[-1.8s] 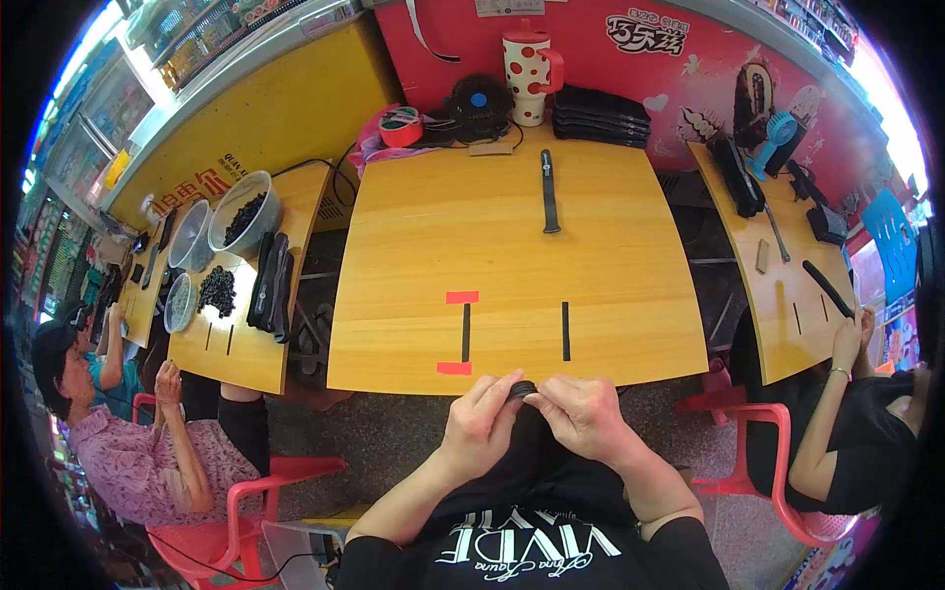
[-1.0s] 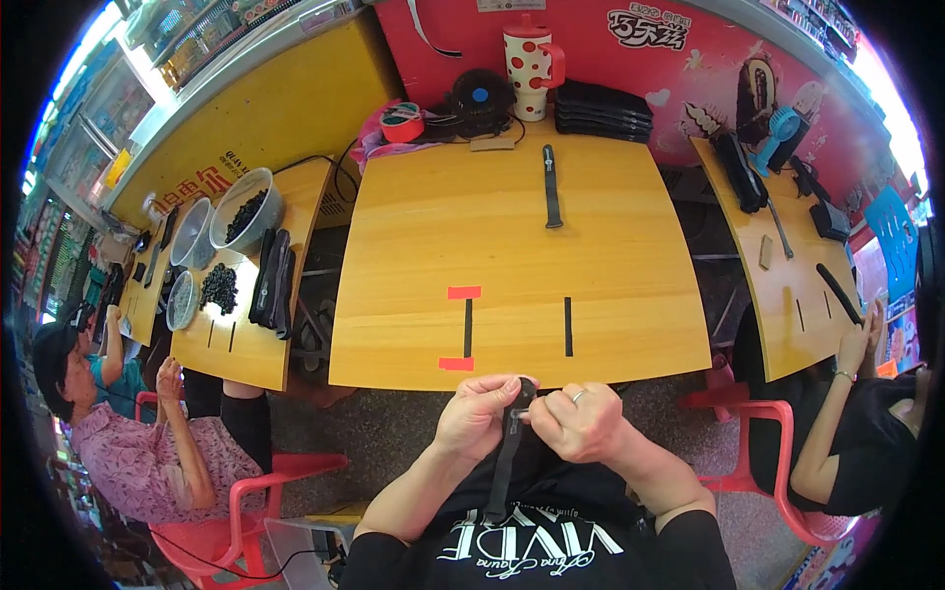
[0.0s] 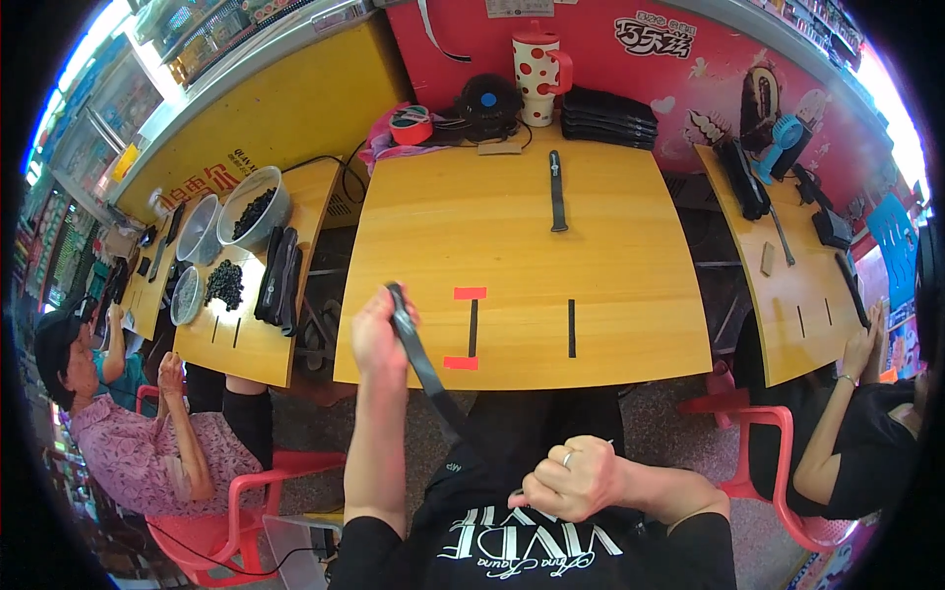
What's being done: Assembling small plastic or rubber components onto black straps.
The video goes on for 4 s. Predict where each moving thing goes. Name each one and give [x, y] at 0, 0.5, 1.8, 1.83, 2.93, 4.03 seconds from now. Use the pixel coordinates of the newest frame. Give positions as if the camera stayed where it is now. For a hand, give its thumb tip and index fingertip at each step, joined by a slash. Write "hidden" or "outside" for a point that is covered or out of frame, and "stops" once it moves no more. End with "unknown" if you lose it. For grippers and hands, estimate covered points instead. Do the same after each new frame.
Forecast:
stack of black straps: [422, 366] [393, 306] [392, 270] stops
black strap with logo: hidden [515, 461] [520, 197] [518, 198] [512, 198] [535, 191]
left hand: [382, 285]/[399, 284] [380, 241]/[373, 239] [514, 186]/[508, 167] [515, 189]/[508, 169] [522, 216]/[500, 188] [486, 192]/[476, 172]
right hand: [512, 493]/[549, 484] [568, 465]/[603, 456] [597, 262]/[614, 267] stops

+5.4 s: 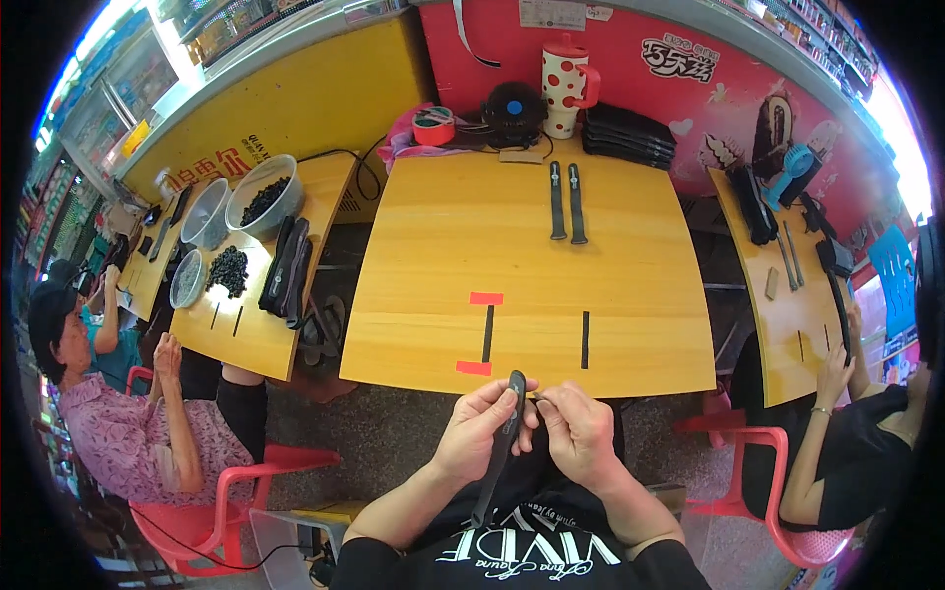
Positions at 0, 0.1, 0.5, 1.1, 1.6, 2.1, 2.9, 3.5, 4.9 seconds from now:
stack of black straps: [501, 447] [501, 449] [501, 448] [504, 445] [517, 405] [516, 406] [521, 416] [520, 399] [508, 382]
thin metal pick tool: [537, 397] [537, 397] [536, 396] [536, 397] [538, 397] [533, 404] hidden hidden [552, 382]
left hand: [509, 392]/[533, 386] [511, 394]/[536, 389] [511, 394]/[536, 389] [516, 395]/[535, 391] [526, 400]/[537, 393] [522, 404]/[528, 405] [518, 420]/[525, 409] [509, 400]/[510, 381] [509, 385]/[512, 376]
right hand: [541, 405]/[540, 401] [543, 403]/[543, 399] [544, 408]/[541, 401] [545, 410]/[543, 403] [541, 412]/[539, 400] [532, 409]/[530, 411] [538, 421]/[543, 384] [525, 412]/[531, 378] [549, 391]/[556, 380]

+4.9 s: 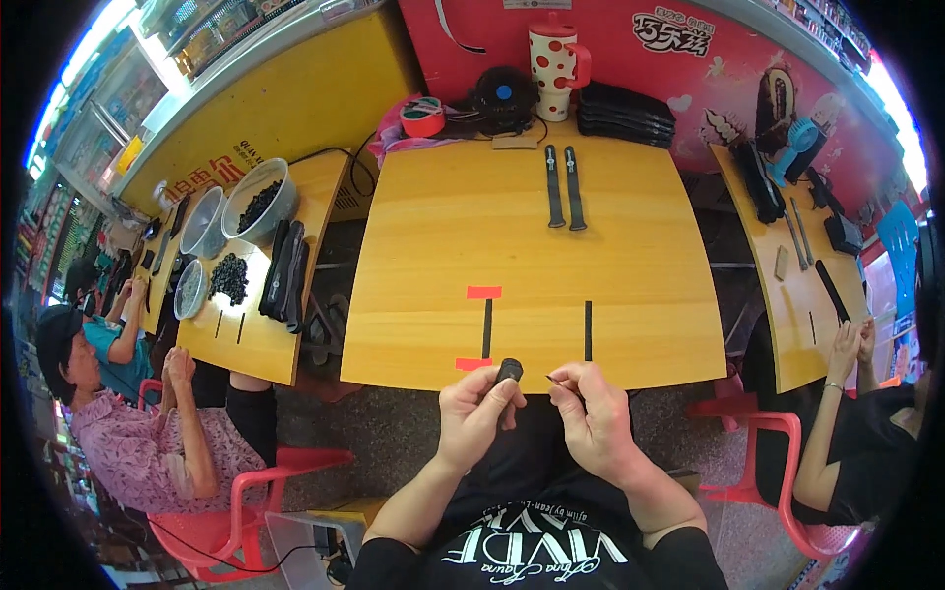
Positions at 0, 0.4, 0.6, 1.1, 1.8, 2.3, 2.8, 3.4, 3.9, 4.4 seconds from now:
stack of black straps: [508, 381] [515, 385] [519, 385] [520, 392] [513, 439] [524, 435] [504, 405] [399, 294] [403, 265] [403, 265]
black strap with logo: hidden hidden hidden hidden hidden hidden [510, 462] [539, 394] [568, 313] [505, 192]
thin metal pick tool: [552, 381] [539, 383] [541, 386] [536, 395] [538, 399] [539, 401] [620, 415] hidden hidden hidden
left hand: [509, 384]/[513, 374] [517, 393]/[528, 383] [520, 393]/[530, 385] [522, 396]/[523, 384] [511, 384]/[536, 383] [516, 377]/[540, 372] [497, 369]/[518, 382] [377, 223]/[389, 238] [568, 302]/[576, 299] [508, 162]/[510, 171]
right hand: [550, 389]/[557, 378] [545, 392]/[547, 387] [545, 394]/[547, 389] [543, 399]/[551, 399] [538, 401]/[548, 400] [544, 399]/[564, 402] [519, 451]/[551, 449] [570, 514]/[601, 502] [625, 304]/[656, 318] [621, 246]/[628, 252]

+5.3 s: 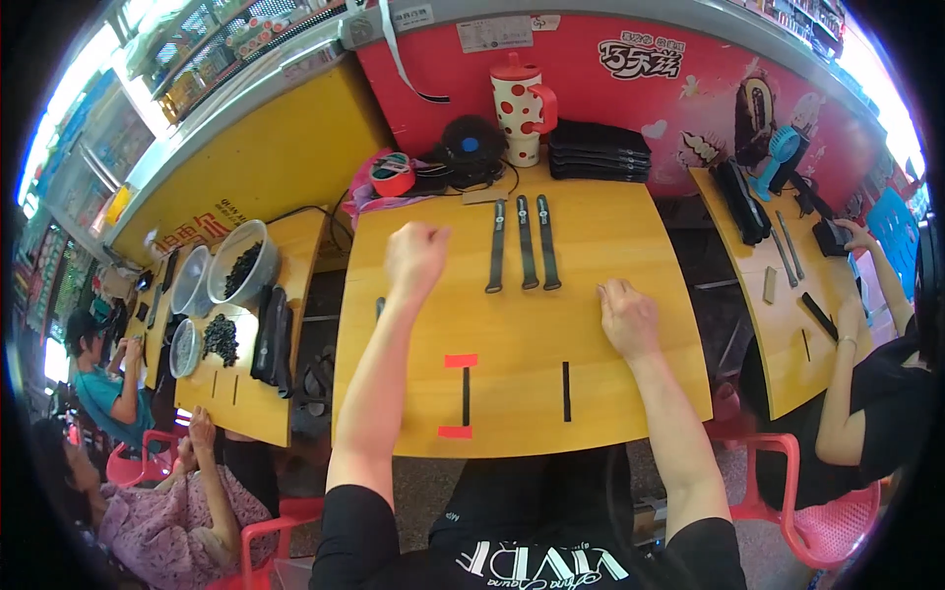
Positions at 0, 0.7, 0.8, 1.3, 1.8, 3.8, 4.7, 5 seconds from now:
stack of black straps: [380, 310] [429, 392] [459, 413] [492, 428] [492, 435] [497, 434] [509, 385] [515, 389]
thin metal pick tool: hidden hidden hidden [525, 358] [522, 364] [524, 375] [530, 389] hidden
left hand: [439, 235]/[425, 247] [447, 339]/[445, 340] [477, 363]/[471, 362] [497, 373]/[521, 359] [501, 386]/[518, 374] unknown
right hand: [596, 291]/[602, 294] [601, 283]/[608, 287] [601, 285]/[608, 288] [532, 364]/[533, 366] [522, 368]/[530, 371] [535, 386]/[537, 385] [535, 394]/[535, 393] [528, 401]/[539, 372]

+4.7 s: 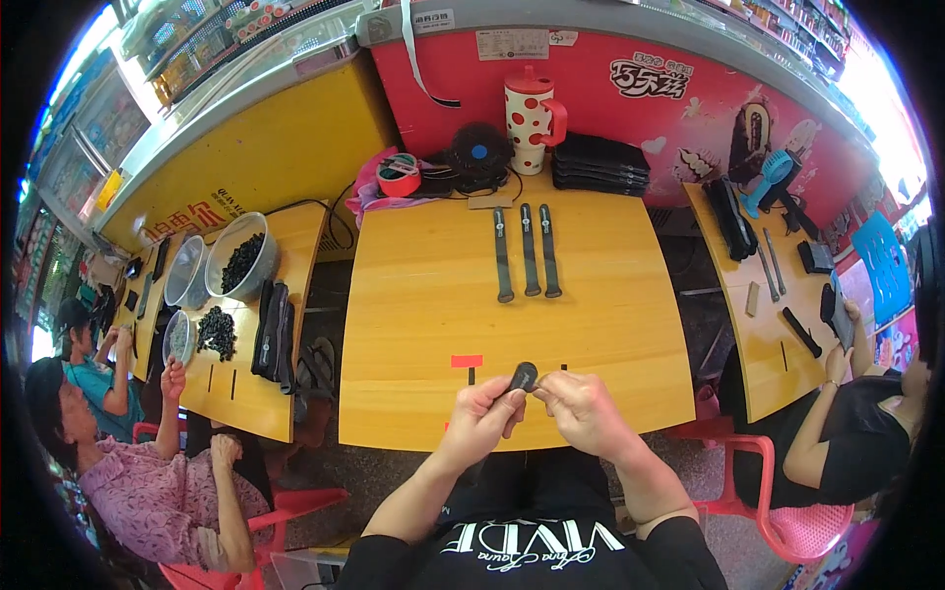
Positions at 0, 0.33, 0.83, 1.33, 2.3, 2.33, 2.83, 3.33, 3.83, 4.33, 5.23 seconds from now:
stack of black straps: [520, 385] [526, 389] [537, 400] [539, 394] [491, 425] [495, 426] [509, 391] [515, 386] [519, 385] [518, 393] [513, 451]
thin metal pick tool: [539, 389] hidden hidden hidden hidden hidden hidden hidden hidden hidden [627, 400]
left hand: [519, 391]/[529, 393] [522, 398]/[526, 404] [529, 411]/[527, 418] [518, 406]/[519, 396] [502, 384]/[517, 381] [504, 387]/[519, 383] [514, 387]/[529, 388] [520, 390]/[531, 392] [518, 394]/[527, 393] [523, 398]/[532, 393] [517, 396]/[532, 402]
right hand: [543, 394]/[543, 393] [537, 400]/[548, 374] [541, 412]/[541, 377] [536, 399]/[540, 372] [599, 370]/[606, 347] [588, 371]/[594, 350] [525, 391]/[546, 378] [524, 390]/[549, 380] [526, 389]/[548, 387] [526, 391]/[554, 392] [533, 419]/[571, 419]

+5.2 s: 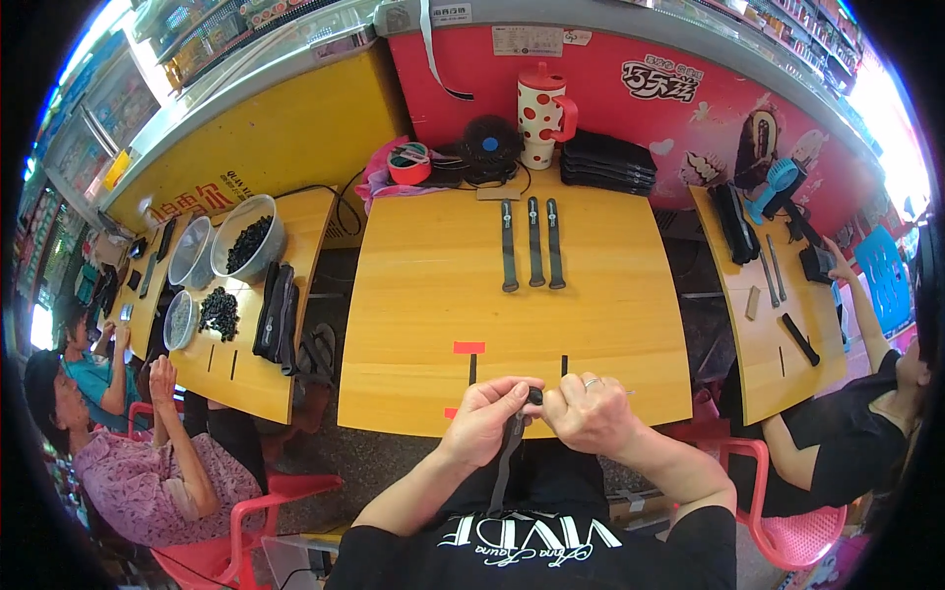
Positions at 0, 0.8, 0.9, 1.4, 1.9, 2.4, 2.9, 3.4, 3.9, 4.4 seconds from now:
stack of black straps: [512, 438] [502, 429] [482, 416] [403, 290] [402, 284] [402, 284] [402, 284] [402, 284] [402, 284] [386, 306]
black strap with logo: hidden [506, 485] [510, 475] [527, 419] [543, 354] [463, 240] [475, 242] [468, 247] [476, 245] [476, 245]
thin metal pick tool: [628, 392] [612, 421] [611, 434] [647, 443] hidden hidden hidden hidden hidden hidden
left hand: [519, 383]/[534, 390] [485, 362]/[504, 373] [451, 337]/[469, 344] [379, 232]/[386, 242] [529, 362]/[529, 362] [483, 231]/[478, 243] [475, 227]/[463, 208] [478, 231]/[455, 208] [450, 222]/[429, 213] [390, 265]/[384, 266]
right hand: [534, 407]/[571, 408] [509, 459]/[554, 452] [507, 480]/[557, 471] [540, 506]/[592, 495] [573, 368]/[614, 369] [613, 312]/[624, 317] [611, 321]/[619, 323] [610, 321]/[619, 324] [608, 320]/[617, 322] [616, 311]/[621, 314]

